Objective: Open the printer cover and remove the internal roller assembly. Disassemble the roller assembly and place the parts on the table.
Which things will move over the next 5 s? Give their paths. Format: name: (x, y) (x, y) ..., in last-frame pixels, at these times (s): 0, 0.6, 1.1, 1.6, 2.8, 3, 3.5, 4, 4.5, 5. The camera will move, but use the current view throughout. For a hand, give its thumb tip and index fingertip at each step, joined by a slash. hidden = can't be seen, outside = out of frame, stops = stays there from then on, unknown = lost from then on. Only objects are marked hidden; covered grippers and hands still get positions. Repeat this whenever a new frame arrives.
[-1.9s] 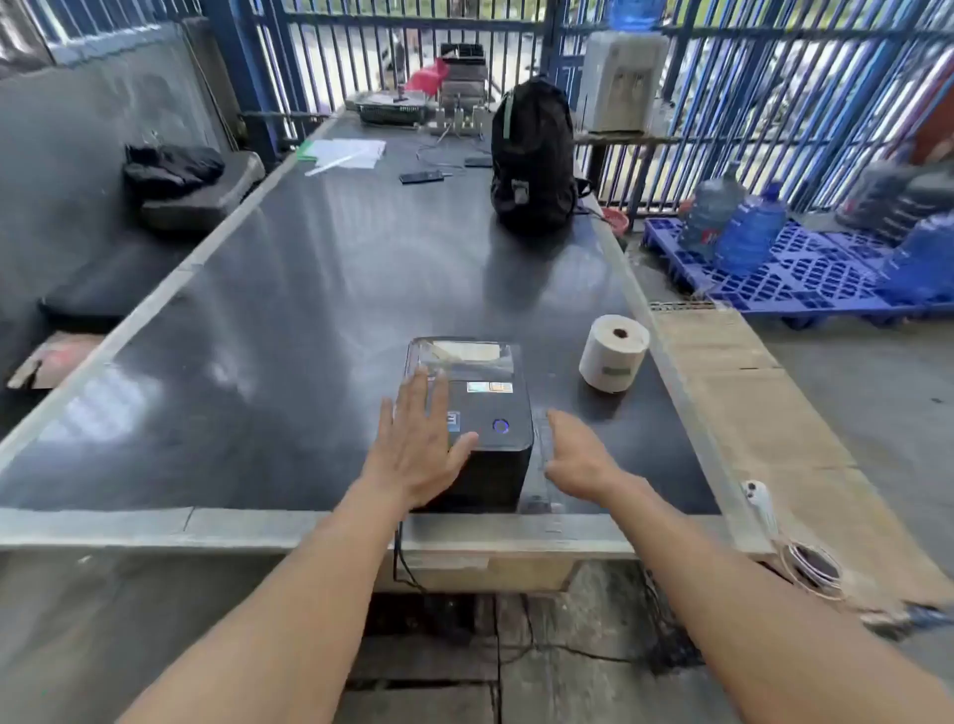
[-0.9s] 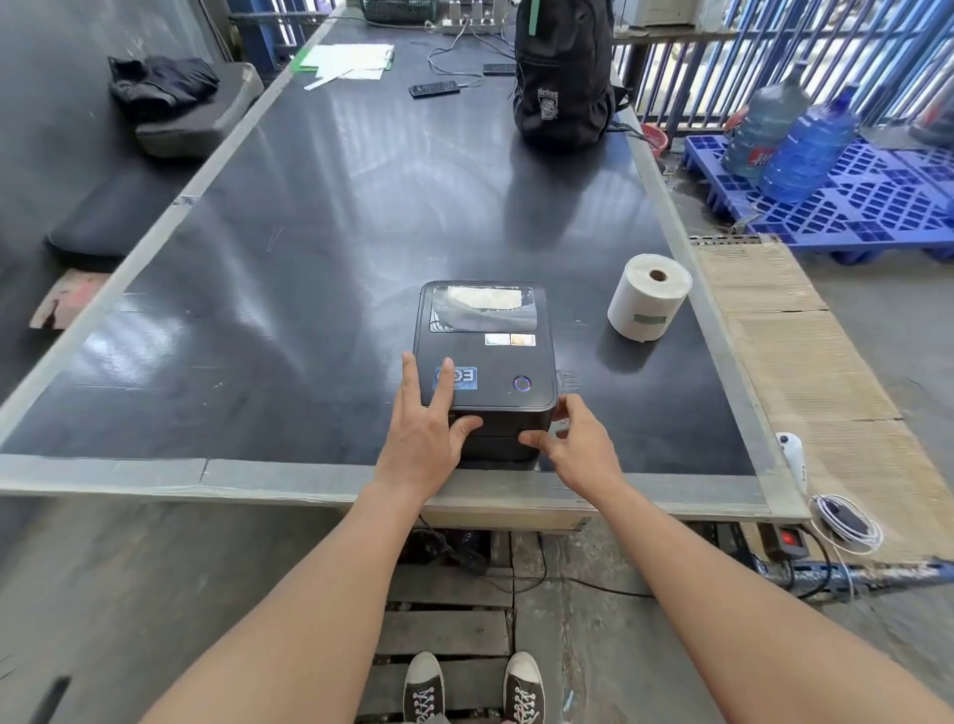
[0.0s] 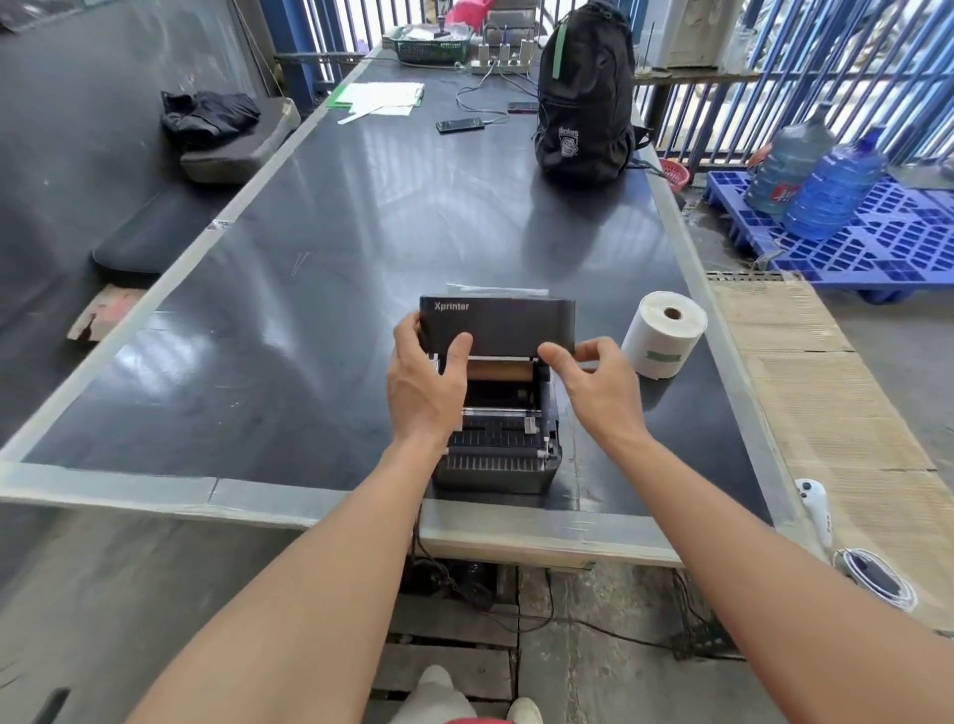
black label printer lid: (496, 325) (496, 263) stops
brown cardboard tube: (499, 370) (499, 370) (499, 370) (499, 370) (590, 386) (620, 413) (634, 461) (631, 451) (636, 435) (629, 391)
black plastic support rod: hidden hidden hidden hidden hidden (661, 429) (666, 471) (666, 462) (672, 446) (686, 416)
flat black plastic clip: hidden (534, 369) (534, 369) (534, 369) (622, 399) (684, 438) (705, 440) (713, 447) (718, 443) (724, 439)
flat black plastic clip: hidden (454, 363) (454, 363) (454, 363) (547, 352) (576, 381) (586, 433) (584, 423) (589, 405) (581, 362)
left hand: (463, 336)/(424, 314) (445, 232)/(445, 238) (448, 218)/(447, 229) (427, 286)/(429, 265) (585, 368)/(570, 371) (615, 397)/(601, 402) (627, 445)/(607, 447) (625, 435)/(608, 439) (624, 415)/(612, 421) (615, 371)/(601, 378)
right hand: (542, 344)/(570, 353) (553, 229)/(560, 258) (555, 219)/(561, 253) (580, 290)/(568, 293) (622, 398)/(609, 392) (679, 432)/(668, 432) (693, 453)/(712, 453) (693, 460)/(717, 462) (665, 457)/(652, 435) (700, 427)/(702, 420)

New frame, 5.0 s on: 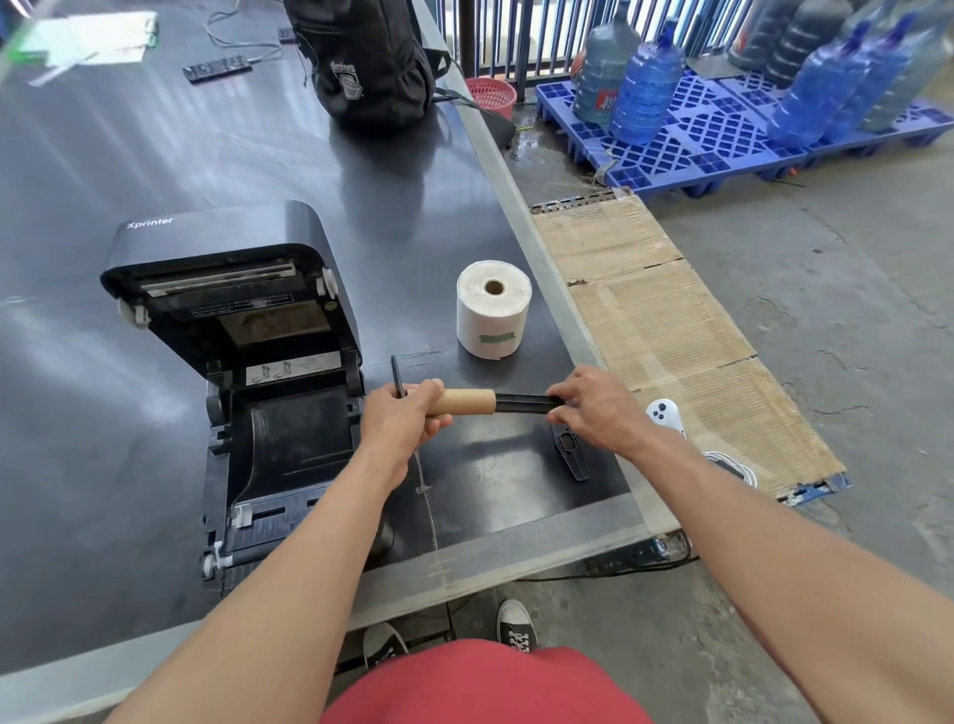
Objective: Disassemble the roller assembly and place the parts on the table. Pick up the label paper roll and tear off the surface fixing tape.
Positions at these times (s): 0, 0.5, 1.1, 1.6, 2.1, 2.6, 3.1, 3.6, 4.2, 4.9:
brown cardboard tube: (458, 402) (459, 390) (479, 403) (492, 444) (487, 454) (506, 450) stops
black plastic support rod: (529, 403) (526, 431) (531, 453) stops
flat black plastic clip: (398, 379) (398, 377) (420, 398) (409, 396) (417, 432) (438, 491) stops
white label paper roll: (492, 309) (492, 309) (492, 309) (492, 309) (492, 309) (492, 309) (492, 309) (492, 309) (496, 302) (513, 297)
green tape strip: (496, 337) (496, 337) (496, 337) (496, 337) (496, 337) (496, 337) (496, 337) (496, 337) (499, 336) (512, 291)
left hand: (438, 380)/(426, 391) (436, 375)/(432, 389) (459, 395)/(457, 404) (426, 409)/(446, 423) (435, 472)/(433, 467) (428, 453)/(419, 427) (408, 372)/(410, 359) (451, 333)/(446, 317) (466, 319)/(466, 312) (485, 268)/(499, 284)
right hand: (544, 413)/(546, 402) (531, 466)/(552, 462) (501, 378)/(491, 413) (464, 427)/(495, 427) (471, 451)/(497, 433) (473, 428)/(506, 428) (535, 331)/(548, 353) (510, 277)/(525, 280) (493, 287)/(519, 294) (539, 284)/(511, 336)

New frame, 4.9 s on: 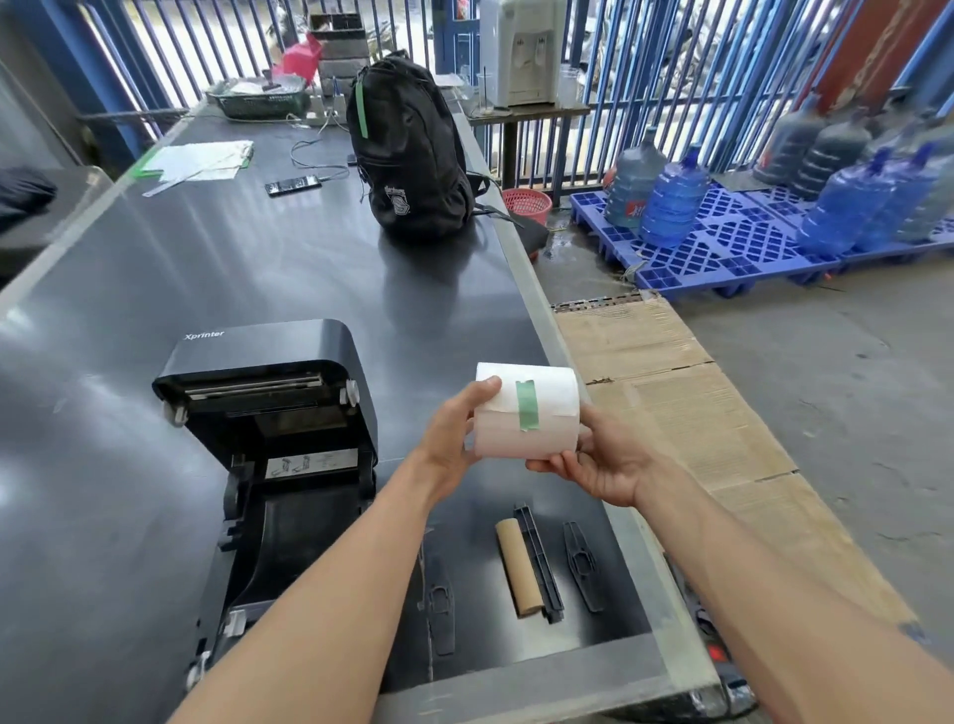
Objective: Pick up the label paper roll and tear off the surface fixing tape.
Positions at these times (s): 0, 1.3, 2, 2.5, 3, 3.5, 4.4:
white label paper roll: (526, 411) (517, 402) (514, 434) (493, 461) (490, 449) (468, 418) (460, 435)
green tape strip: (526, 405) (509, 416) (511, 415) (490, 443) (490, 419) (545, 435) (521, 458)
left hand: (499, 384)/(514, 396) (474, 409)/(543, 442) (482, 430)/(501, 428) (464, 422)/(468, 449) (454, 404)/(463, 442) (432, 381)/(437, 410) (424, 401)/(434, 428)
right hand: (552, 401)/(525, 446) (515, 461)/(543, 367) (529, 455)/(530, 408) (499, 411)/(497, 414) (501, 395)/(507, 403) (548, 436)/(540, 433) (510, 458)/(545, 417)

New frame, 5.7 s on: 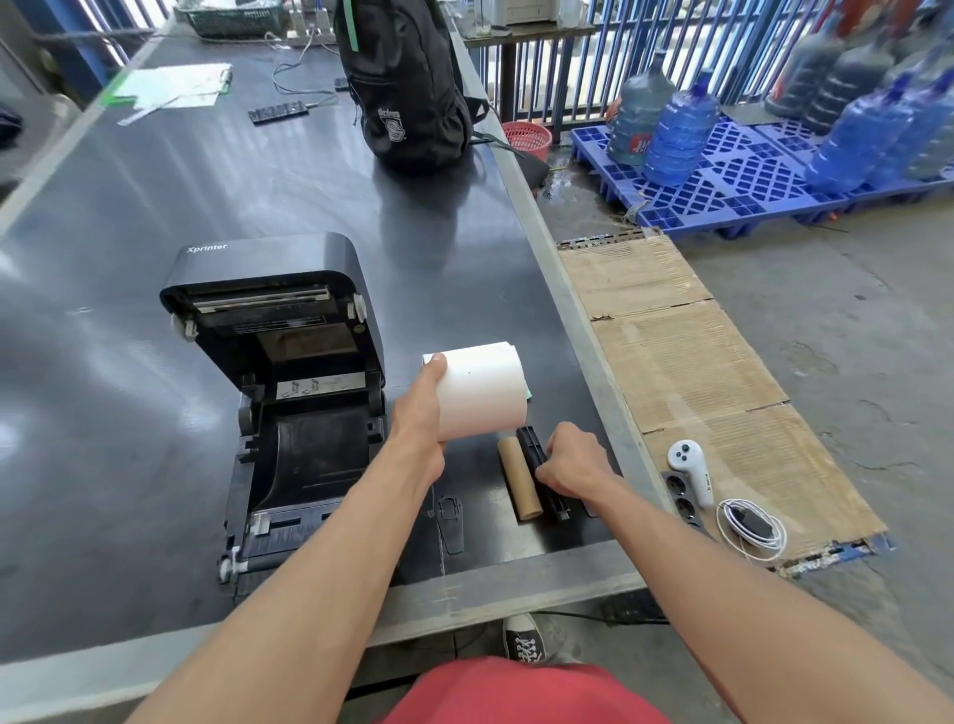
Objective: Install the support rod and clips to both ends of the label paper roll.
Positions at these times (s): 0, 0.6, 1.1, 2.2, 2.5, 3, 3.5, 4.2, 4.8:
brown cardboard tube: (519, 478) (519, 478) (519, 478) (519, 478) (519, 478) (519, 478) (519, 478) (519, 478) (522, 454)
black plastic support rod: (543, 472) (615, 382) (582, 351) (571, 335) (556, 322) (526, 328) (524, 369) (546, 372) (545, 370)
white label paper roll: (479, 390) (476, 373) (484, 362) (477, 342) (476, 338) (467, 336) (469, 370) (497, 377) (500, 375)
left hand: (446, 360)/(448, 373) (441, 335)/(443, 358) (445, 326)/(450, 349) (441, 304)/(443, 329) (440, 303)/(447, 323) (430, 298)/(435, 318) (430, 334)/(438, 350) (459, 349)/(470, 355) (463, 348)/(472, 358)
right hand: (555, 472)/(554, 460) (627, 379)/(601, 382) (590, 348)/(586, 342) (572, 334)/(578, 323) (556, 330)/(568, 302) (519, 339)/(517, 319) (534, 358)/(525, 363) (535, 476)/(567, 467) (506, 457)/(520, 455)

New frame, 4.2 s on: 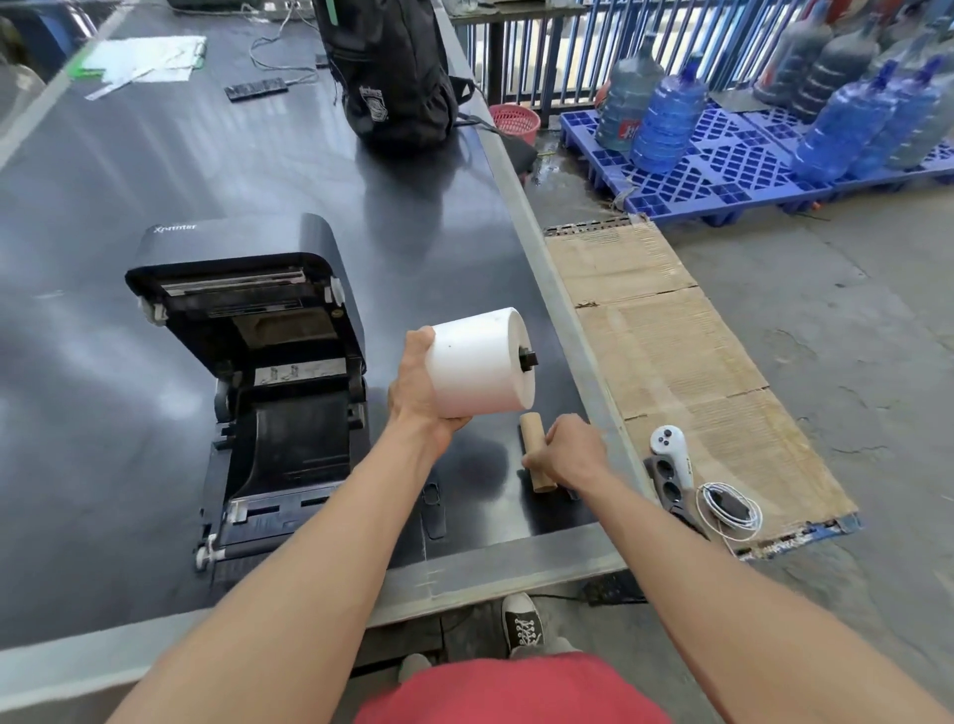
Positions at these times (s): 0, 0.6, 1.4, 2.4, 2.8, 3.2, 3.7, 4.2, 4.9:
brown cardboard tube: (537, 449) (502, 438) (578, 447) stops
flat black plastic clip: hidden hidden (554, 437) (577, 413) (599, 405) (600, 413) (584, 380) (585, 435) (563, 425)
right hand: (517, 461)/(549, 452) (488, 443)/(502, 441) (552, 458)/(583, 431) (580, 429)/(590, 422) (599, 420)/(611, 414) (602, 435)/(617, 422) (592, 403)/(577, 390) (594, 443)/(601, 448) (558, 443)/(568, 431)

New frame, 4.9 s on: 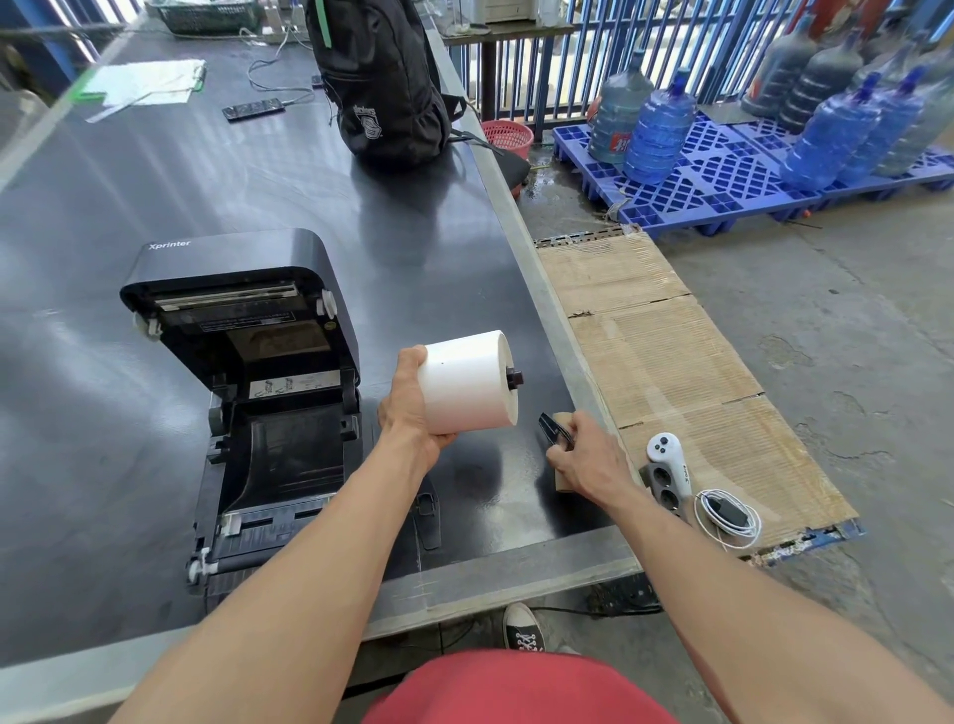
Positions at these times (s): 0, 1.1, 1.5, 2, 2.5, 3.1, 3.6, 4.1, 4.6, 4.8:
brown cardboard tube: (563, 452) (519, 424) (525, 394) (562, 386) (540, 368) (533, 399) (515, 393) (530, 396) (524, 402) (525, 401)
black plastic support rod: (514, 379) (512, 377) (511, 374) (496, 370) (494, 355) (503, 380) (490, 365) (489, 367) (499, 381) (493, 377)
flat black plastic clip: (556, 433) (530, 416) (533, 418) (576, 364) (550, 376) (581, 430) (567, 413) (554, 396) (546, 402) (547, 402)
white label paper roll: (467, 382) (465, 380) (462, 378) (448, 376) (447, 361) (456, 381) (444, 367) (443, 371) (451, 383) (446, 379)
left hand: (433, 351)/(440, 365) (430, 348)/(437, 364) (428, 347)/(434, 362) (412, 347)/(417, 360) (416, 333)/(420, 346) (424, 349)/(431, 363) (413, 338)/(416, 353) (411, 341)/(414, 355) (420, 354)/(422, 366) (414, 350)/(416, 363)
right hand: (552, 451)/(562, 439) (534, 428)/(520, 401) (538, 432)/(533, 386) (564, 375)/(596, 376) (529, 398)/(548, 400) (555, 429)/(569, 410) (507, 379)/(546, 379) (514, 415)/(533, 407) stops

